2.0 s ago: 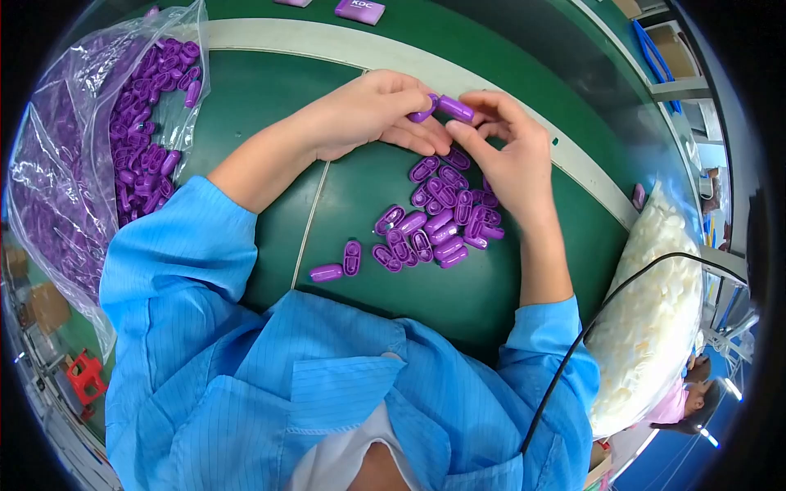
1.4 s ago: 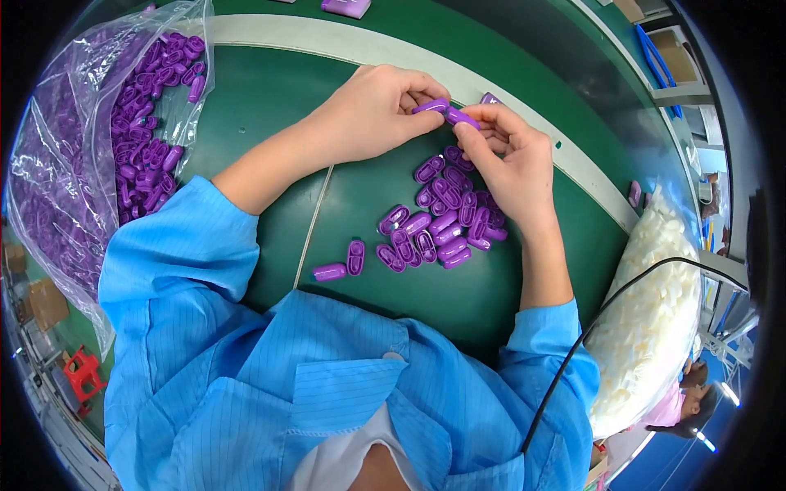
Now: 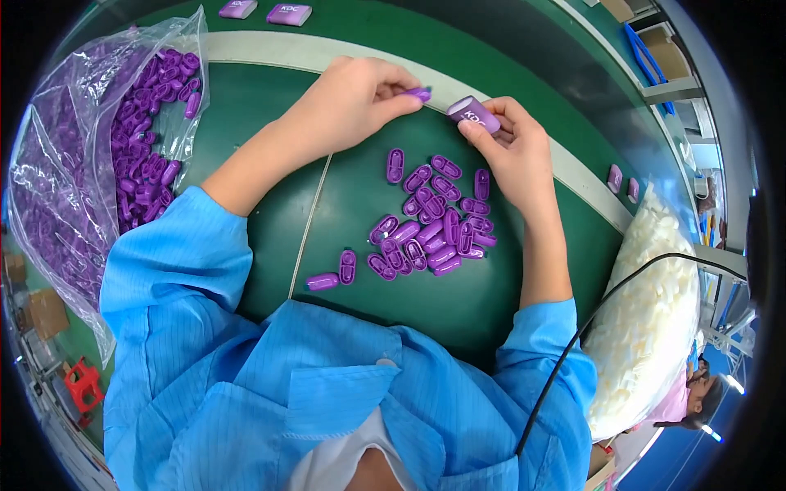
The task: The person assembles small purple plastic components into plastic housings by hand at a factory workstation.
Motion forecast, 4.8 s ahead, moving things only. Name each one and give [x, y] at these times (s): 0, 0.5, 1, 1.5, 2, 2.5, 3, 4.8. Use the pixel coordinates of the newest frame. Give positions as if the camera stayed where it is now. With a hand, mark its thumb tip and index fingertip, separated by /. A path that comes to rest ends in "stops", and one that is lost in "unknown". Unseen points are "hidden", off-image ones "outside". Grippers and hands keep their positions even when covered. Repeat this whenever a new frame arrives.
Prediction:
purple KDC housing: [473, 115] [455, 115] [456, 121] [462, 126] [448, 45] [334, 8] stops
purple KDC housing: [614, 178] [614, 178] [614, 178] [614, 178] [614, 178] [586, 153] [500, 116] [492, 89]
purple oval cap: [416, 93] [435, 102] [432, 111] [444, 114] [401, 69] [358, 32] [319, 4] [319, 4]
purple oval cap: [394, 166] [394, 166] [394, 166] [394, 166] [394, 166] [393, 177] [458, 89] [473, 76]
left hand: [411, 106]/[412, 91] [431, 111]/[438, 100] [439, 125]/[443, 103] [443, 125]/[440, 102] [434, 26]/[427, 17] [374, 170]/[409, 159] [454, 96]/[457, 87] [465, 83]/[468, 60]
right hand: [463, 129]/[477, 116] [449, 127]/[448, 111] [455, 133]/[459, 109] [456, 128]/[466, 110] [552, 93]/[559, 85] [577, 126]/[592, 131] [488, 110]/[485, 96] [482, 94]/[485, 81]

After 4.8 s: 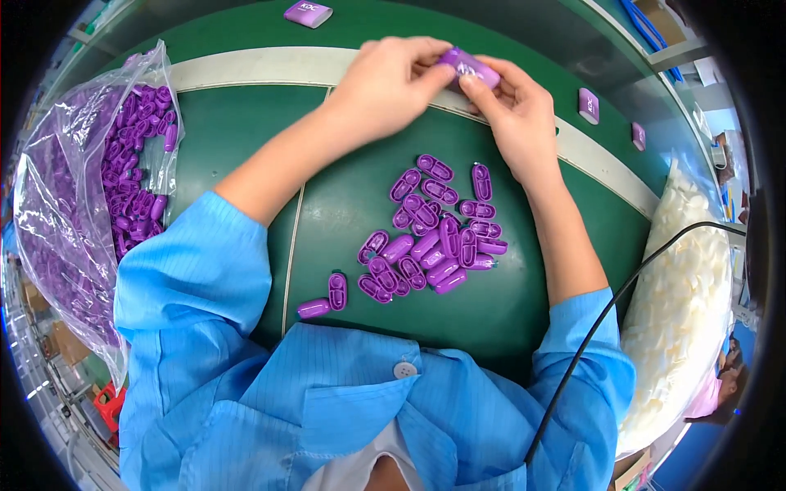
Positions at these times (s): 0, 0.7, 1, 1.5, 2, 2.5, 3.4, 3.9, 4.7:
purple KDC housing: [470, 69] [411, 32] stops
purple KDC housing: [588, 106] [571, 101] [488, 102] [490, 89] [488, 90] [468, 100] [466, 97] [416, 34] [237, 35]
purple KDC housing: [639, 135] [639, 135] [639, 135] [639, 135] [639, 135] [639, 135] [639, 135] [569, 76] [478, 101]
purple oval cap: [450, 59] [391, 26] stops
purple oval cap: [435, 167] [435, 167] [451, 132] [457, 90] [442, 74] [444, 74] [446, 88] [410, 59] [354, 22]
purple oval cap: hidden hidden [416, 193] [416, 193] [416, 193] [416, 193] [416, 193] [416, 193] [428, 82]
left hand: [445, 70]/[446, 44] [382, 156]/[422, 138] [435, 143]/[451, 119] [453, 109]/[459, 87] [446, 98]/[451, 77] [440, 86]/[446, 70] [446, 110]/[450, 70] [398, 60]/[407, 26] [444, 93]/[442, 73]
right hand: [468, 79]/[470, 65] [566, 91]/[579, 90] [496, 102]/[481, 89] [501, 96]/[488, 81] [492, 101]/[487, 83] [474, 107]/[475, 87] [468, 109]/[475, 90] [573, 66]/[588, 60] [488, 105]/[476, 87]

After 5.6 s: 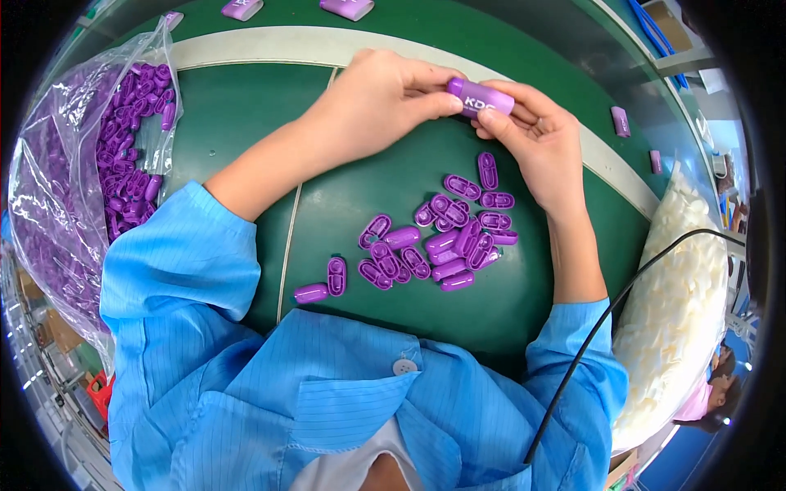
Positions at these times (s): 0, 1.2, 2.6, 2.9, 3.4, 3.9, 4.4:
purple KDC housing: [483, 101] [476, 74] [206, 21] stops
purple KDC housing: [620, 120] [620, 120] [479, 100] [486, 102] [485, 99] [283, 10] [283, 10]
purple KDC housing: [656, 161] [656, 161] [656, 161] [656, 161] [656, 161] [609, 102] [525, 111]
purple oval cap: [456, 88] [455, 64] [345, 13] stops
purple oval cap: [488, 171] [488, 171] [451, 82] [459, 89] [458, 88] [276, 5] [276, 5]
left hand: [453, 105]/[459, 80] [459, 77]/[465, 42] [450, 94]/[456, 76] [453, 100]/[458, 86] [452, 107]/[449, 71] [425, 30]/outside [453, 193]/[477, 168]
right hand: [484, 113]/[480, 86] [480, 90]/[488, 65] [482, 102]/[475, 85] [484, 111]/[480, 87] [477, 108]/[479, 84] [596, 91]/[615, 85] [522, 90]/[516, 99]

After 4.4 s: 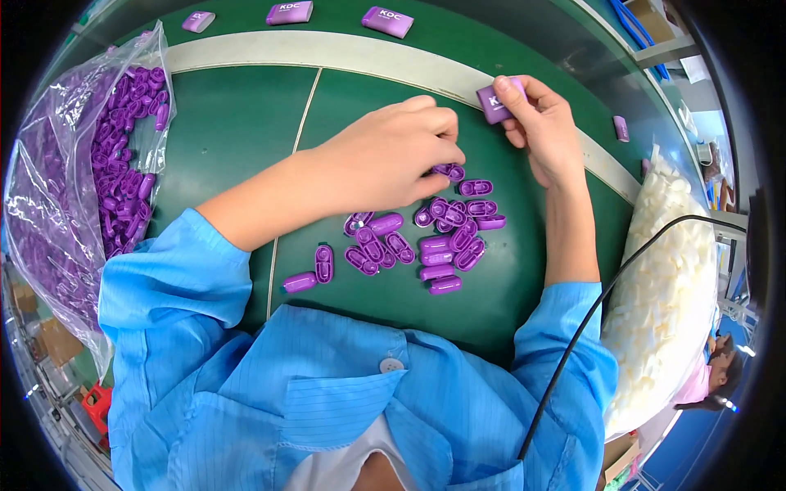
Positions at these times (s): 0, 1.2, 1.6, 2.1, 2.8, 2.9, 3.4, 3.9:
purple KDC housing: [500, 101] [459, 100] [453, 99] [456, 94] [418, 128] [407, 145] [416, 105] [350, 2]
purple oval cap: [448, 171] [437, 94] [432, 94] [438, 84] [386, 127] [379, 145] hidden hidden
left hand: [435, 182]/[457, 158] [433, 104]/[442, 84] [429, 126]/[421, 88] [430, 89]/[444, 77] [383, 23]/[466, 85] [386, 38]/[460, 108] [413, 37]/[426, 72] [403, 75]/[400, 51]
right hand: [498, 83]/[494, 93] [458, 111]/[459, 88] [453, 111]/[459, 88] [473, 92]/[455, 96] [429, 120]/[413, 133] [406, 139]/[392, 147] [409, 104]/[390, 97] [475, 37]/[485, 27]

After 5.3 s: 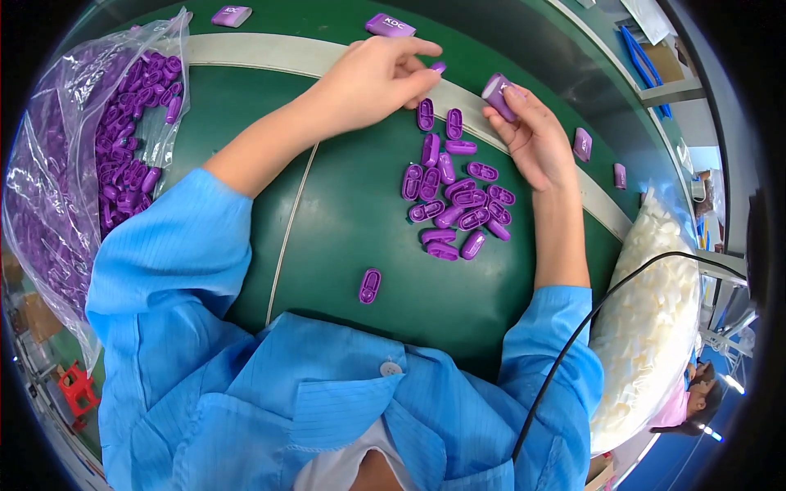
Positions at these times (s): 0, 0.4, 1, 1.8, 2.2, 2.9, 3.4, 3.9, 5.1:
purple KDC housing: [501, 96] [494, 92] [480, 94] [478, 98] [477, 89] [406, 36] stops
purple KDC housing: [582, 144] [582, 144] [582, 144] [582, 144] [582, 144] [525, 105] [472, 105] [479, 105] [450, 64]
purple oval cap: [436, 69] [459, 101] [453, 72] [456, 87] [457, 79] [389, 28] [389, 28] [389, 28] hidden
purple oval cap: [453, 123] [453, 123] [453, 123] [453, 123] [453, 123] [452, 104] [451, 90] [454, 77] [432, 53]
left hand: [434, 88]/[436, 70] [455, 116]/[467, 92] [451, 85]/[453, 70] [452, 103]/[458, 75] [450, 93]/[459, 59] [436, 131]/[459, 123] [448, 97]/[460, 78] [451, 88]/[457, 69] [440, 63]/[439, 47]
right hand: [515, 89]/[500, 86] [502, 97]/[490, 87] [478, 101]/[479, 85] [477, 110]/[481, 88] [474, 94]/[479, 81] [520, 102]/[536, 91] [474, 108]/[470, 93] [478, 109]/[475, 90] [494, 79]/[498, 66]

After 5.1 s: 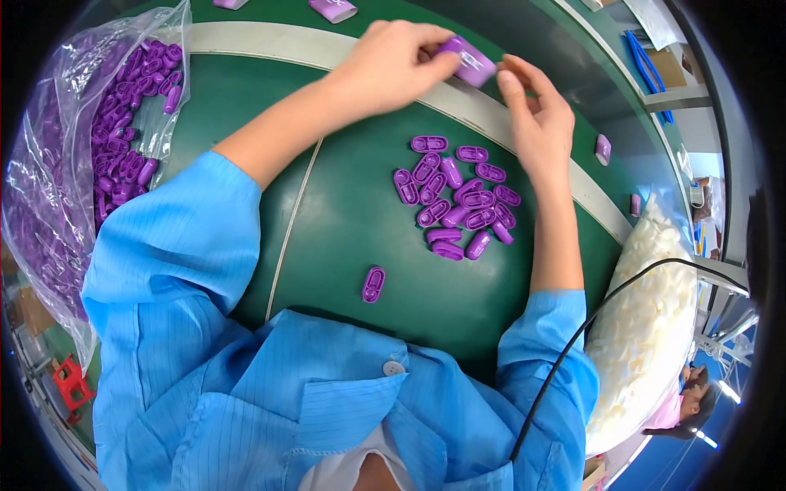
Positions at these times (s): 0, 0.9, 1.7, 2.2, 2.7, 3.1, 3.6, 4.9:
purple KDC housing: [468, 61] [372, 19] [372, 19] [372, 19] hidden hidden hidden hidden
purple KDC housing: hidden [513, 101] [482, 106] [481, 106] [458, 52] [425, 38] stops
purple KDC housing: [603, 149] [603, 149] [603, 149] [603, 149] [603, 149] [554, 99] [481, 108] [459, 119]
purple oval cap: [448, 49] [392, 18] hidden hidden hidden hidden hidden hidden
purple oval cap: [429, 144] [466, 105] [460, 90] [460, 91] [444, 45] [408, 31] [408, 31] hidden
purple oval cap: [405, 185] [405, 185] [405, 185] [405, 185] [405, 185] [405, 185] [450, 96] [455, 101]
left hand: [455, 60]/[453, 43] [456, 119]/[457, 99] [450, 102]/[457, 84] [456, 109]/[467, 87] [439, 69]/[442, 40] [398, 191]/[428, 159] [463, 122]/[458, 107] [450, 115]/[455, 100]
right hand: [507, 79]/[511, 67] [512, 99]/[505, 82] [474, 119]/[475, 91] [476, 119]/[480, 91] [513, 91]/[519, 76] [556, 94]/[571, 93] [497, 106]/[488, 94] [474, 126]/[476, 100]

